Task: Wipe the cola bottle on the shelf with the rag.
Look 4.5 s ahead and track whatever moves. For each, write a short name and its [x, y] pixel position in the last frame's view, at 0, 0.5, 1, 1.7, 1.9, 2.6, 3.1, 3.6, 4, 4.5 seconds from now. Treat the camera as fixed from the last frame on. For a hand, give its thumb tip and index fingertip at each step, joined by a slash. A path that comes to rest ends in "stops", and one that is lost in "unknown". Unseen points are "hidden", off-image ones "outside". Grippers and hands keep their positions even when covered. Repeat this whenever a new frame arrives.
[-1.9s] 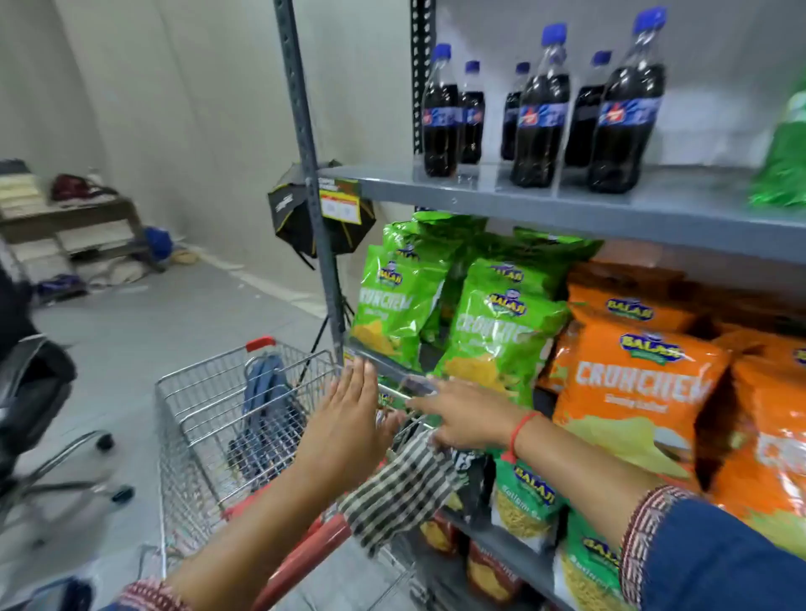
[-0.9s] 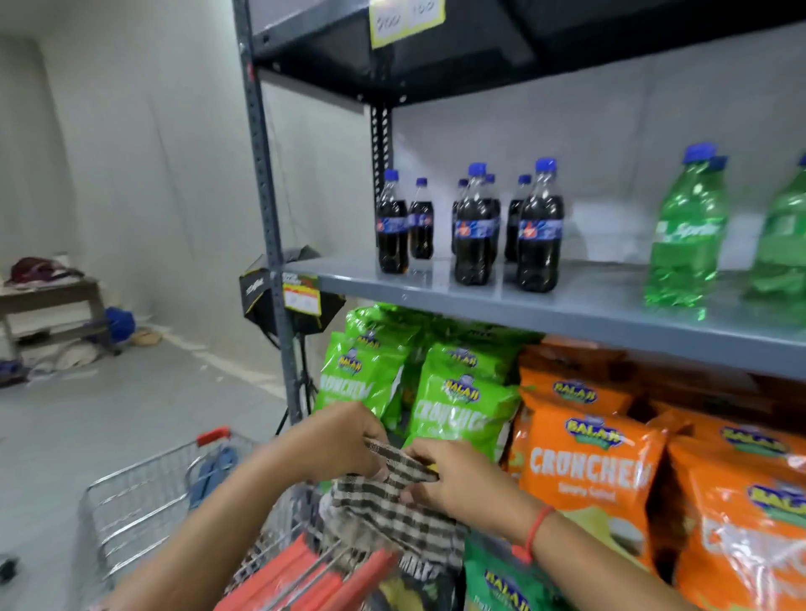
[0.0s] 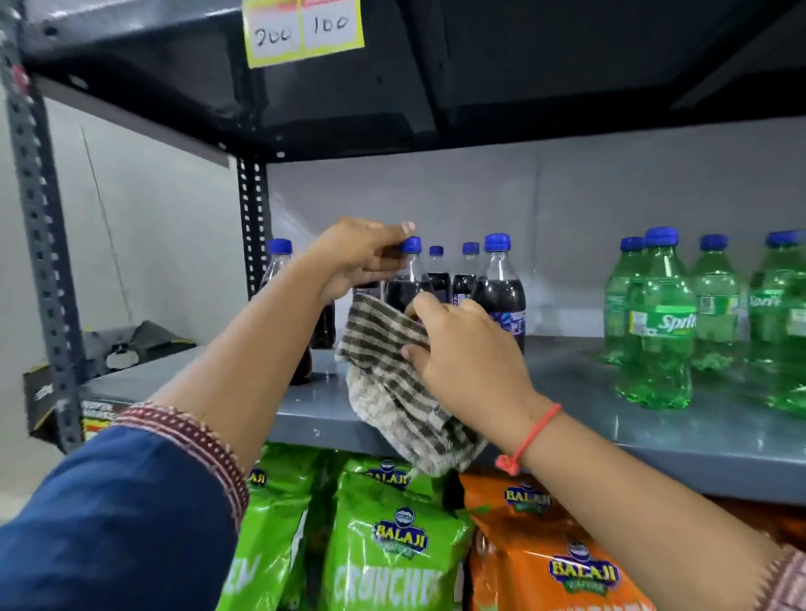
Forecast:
black-and-white checkered rag: [403, 384] [406, 400] [421, 379] [407, 361] [403, 365] [419, 376] [421, 375] [431, 368] [513, 363] [499, 358]
left hand: [414, 229]/[411, 243] [416, 230]/[414, 239] [420, 232]/[417, 240] [421, 232]/[429, 243] [421, 230]/[427, 242] [419, 232]/[427, 243] [421, 235]/[425, 244] [419, 209]/[422, 213] [528, 217]/[497, 234] [523, 234]/[516, 250]
right hand: [409, 340]/[412, 316] [397, 381]/[383, 381] [402, 344]/[369, 328] [380, 375]/[368, 297] [387, 386]/[371, 308] [403, 383]/[370, 347] [407, 372]/[381, 353] [437, 364]/[416, 376] [544, 351]/[491, 337] [509, 377]/[469, 333]

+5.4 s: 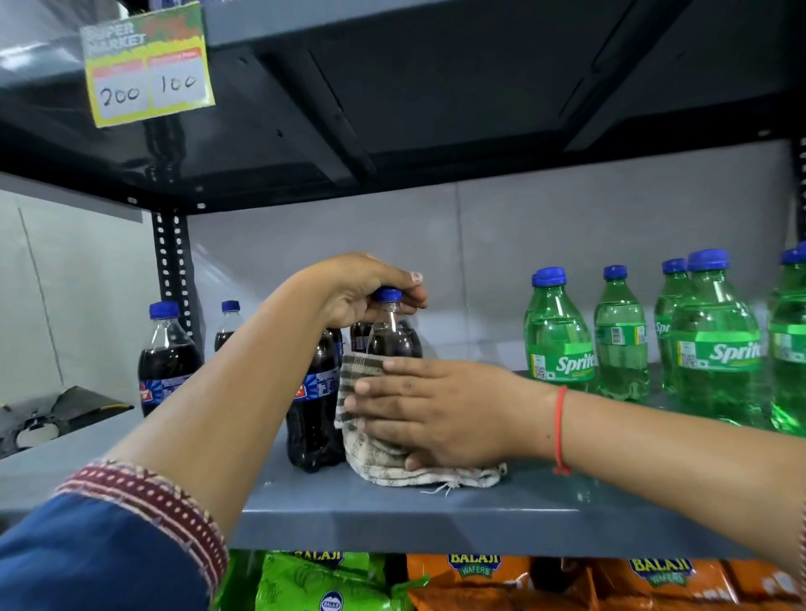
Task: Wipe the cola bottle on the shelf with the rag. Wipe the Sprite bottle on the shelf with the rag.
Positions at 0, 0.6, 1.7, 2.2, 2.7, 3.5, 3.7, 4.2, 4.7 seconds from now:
black-and-white checkered rag: [405, 428] [399, 406] [418, 425] [603, 429] [565, 413] [566, 415] [561, 408] [568, 419] [639, 421]
left hand: [421, 283]/[423, 297] [422, 284]/[423, 298] [425, 282]/[425, 296] [594, 235]/[551, 274] [562, 270]/[569, 278] [562, 271]/[571, 279] [565, 271]/[573, 279] [567, 272]/[575, 280] [588, 243]/[554, 299]
right hand: [398, 444]/[360, 396] [401, 423]/[361, 380] [470, 418]/[417, 417] [651, 397]/[577, 400] [565, 432]/[528, 376] [554, 418]/[514, 368] [554, 417]/[515, 366] [608, 412]/[556, 399] [713, 402]/[617, 384]

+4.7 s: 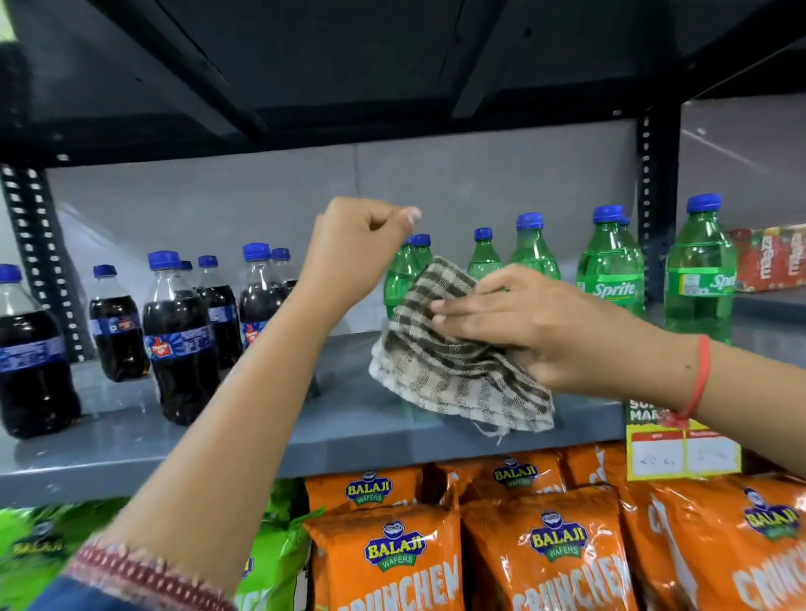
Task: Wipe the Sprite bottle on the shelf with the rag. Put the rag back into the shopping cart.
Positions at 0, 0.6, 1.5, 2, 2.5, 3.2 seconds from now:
black-and-white checkered rag: [456, 353] [472, 473] outside outside outside outside
left hand: [417, 204]/[398, 254] [444, 369]/[444, 401] unknown
right hand: [511, 335]/[438, 323] [447, 400]/[457, 371] outside outside outside outside

